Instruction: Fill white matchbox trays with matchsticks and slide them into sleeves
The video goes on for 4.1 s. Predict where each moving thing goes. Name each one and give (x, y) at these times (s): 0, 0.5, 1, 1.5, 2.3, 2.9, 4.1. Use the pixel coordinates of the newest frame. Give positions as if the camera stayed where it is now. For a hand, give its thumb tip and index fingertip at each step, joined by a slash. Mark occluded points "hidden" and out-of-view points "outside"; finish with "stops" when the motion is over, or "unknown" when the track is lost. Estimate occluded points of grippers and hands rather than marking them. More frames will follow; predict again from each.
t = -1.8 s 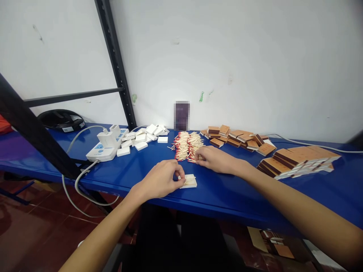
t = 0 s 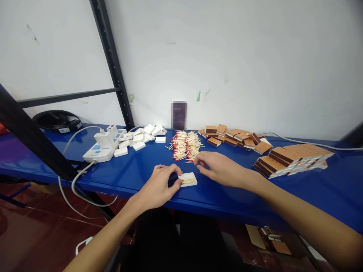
white matchbox tray: (188, 180) (188, 180) (188, 180) (188, 179) (194, 179) stops
left hand: (181, 179)/(182, 177) (187, 162)/(186, 163) (182, 179)/(180, 181) (189, 191)/(185, 174) (188, 174)/(191, 173) (190, 169)/(189, 168) (191, 172)/(187, 177)
right hand: (198, 167)/(196, 168) (202, 162)/(202, 163) (200, 161)/(200, 163) (202, 164)/(204, 167) (200, 169)/(202, 172) (201, 169)/(204, 173) (201, 160)/(202, 162)

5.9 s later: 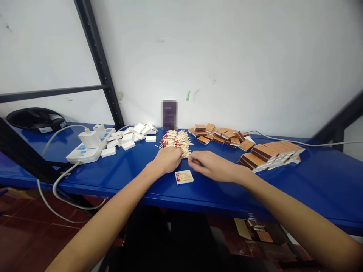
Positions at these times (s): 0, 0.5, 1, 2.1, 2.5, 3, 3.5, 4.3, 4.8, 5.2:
left hand: (180, 156)/(178, 159) (181, 173)/(179, 178) (180, 158)/(182, 159) (178, 159)/(178, 160) (180, 159)/(180, 158) (180, 159)/(178, 161) (181, 174)/(179, 169) (182, 180)/(181, 171) stops
right hand: (191, 164)/(194, 168) (188, 160)/(190, 162) (192, 169)/(196, 173) (191, 161)/(194, 164) (193, 156)/(195, 160) (191, 157)/(190, 159) (193, 160)/(195, 163) (195, 165)/(196, 168) (188, 170)/(187, 173) (186, 171)/(187, 176)

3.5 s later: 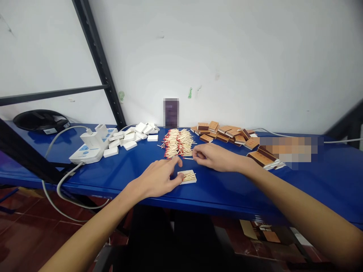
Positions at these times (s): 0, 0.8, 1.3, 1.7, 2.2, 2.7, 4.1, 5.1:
left hand: (183, 174)/(181, 169) (184, 180)/(183, 171) (182, 182)/(181, 171) (183, 182)/(183, 173) (184, 182)/(180, 175) (176, 158)/(179, 159) (175, 160)/(173, 163) (178, 164)/(178, 166)
right hand: (196, 160)/(197, 162) (197, 165)/(199, 168) (190, 169)/(189, 172) (188, 171)/(190, 176) (190, 169)/(191, 174) (195, 158)/(197, 162) (196, 156)/(197, 160) (193, 164)/(197, 167)

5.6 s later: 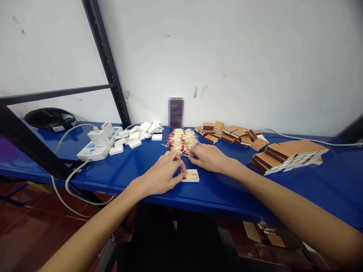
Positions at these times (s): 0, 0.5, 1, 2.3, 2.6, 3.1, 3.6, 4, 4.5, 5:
left hand: (186, 172)/(185, 174) (175, 158)/(174, 159) (183, 164)/(181, 167) (168, 156)/(168, 158) (170, 157)/(169, 160) (175, 159)/(174, 163) (177, 165)/(176, 165) (173, 160)/(171, 160) (173, 157)/(171, 161) (178, 160)/(175, 162)
right hand: (191, 158)/(194, 160) (194, 170)/(199, 172) (195, 157)/(196, 159) (192, 165)/(198, 169) (198, 154)/(198, 156) (192, 156)/(193, 158) (196, 159)/(197, 161) (200, 161)/(200, 163) (201, 157)/(202, 160) (199, 163)/(201, 166)

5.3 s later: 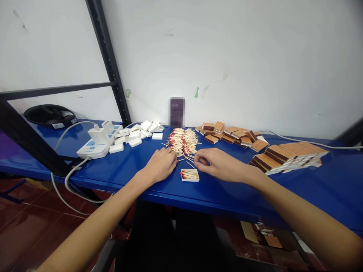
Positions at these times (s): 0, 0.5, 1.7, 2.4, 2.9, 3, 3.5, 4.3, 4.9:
left hand: (177, 160)/(174, 162) (185, 168)/(182, 171) (172, 157)/(170, 159) (186, 170)/(183, 172) (171, 155)/(170, 157) (172, 157)/(171, 158) (172, 158)/(172, 160) (184, 171)/(183, 175) (180, 168)/(182, 168)
right hand: (196, 165)/(199, 168) (191, 164)/(196, 166) (194, 162)/(193, 162) (192, 160)/(195, 162) (195, 158)/(197, 161) (196, 163)/(198, 167) (197, 155)/(196, 159) (193, 178)/(188, 177) (191, 178)/(184, 176)

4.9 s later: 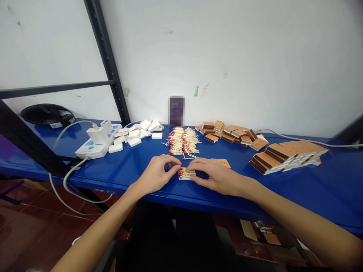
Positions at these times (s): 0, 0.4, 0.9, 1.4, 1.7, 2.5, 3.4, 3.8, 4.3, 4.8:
brown matchbox sleeve: (221, 163) (221, 163) (221, 163) (221, 163) (221, 163) (221, 163) (221, 163) (221, 163) (221, 163) (209, 181)
left hand: (180, 167)/(183, 167) (183, 176)/(182, 164) (185, 185)/(179, 177) (181, 179)/(184, 179) (184, 178)/(189, 178) (184, 181)/(183, 174) (185, 181)/(186, 171) (185, 184)/(185, 174) (185, 183)/(187, 174) (184, 184)/(186, 168)
right hand: (191, 177)/(185, 175) (190, 173)/(187, 168) (190, 175)/(186, 170) (190, 180)/(182, 171) (193, 182)/(184, 170) (193, 182)/(184, 178) (194, 183)/(185, 180) (193, 183)/(183, 178) (201, 178)/(192, 173) (207, 185)/(201, 170)

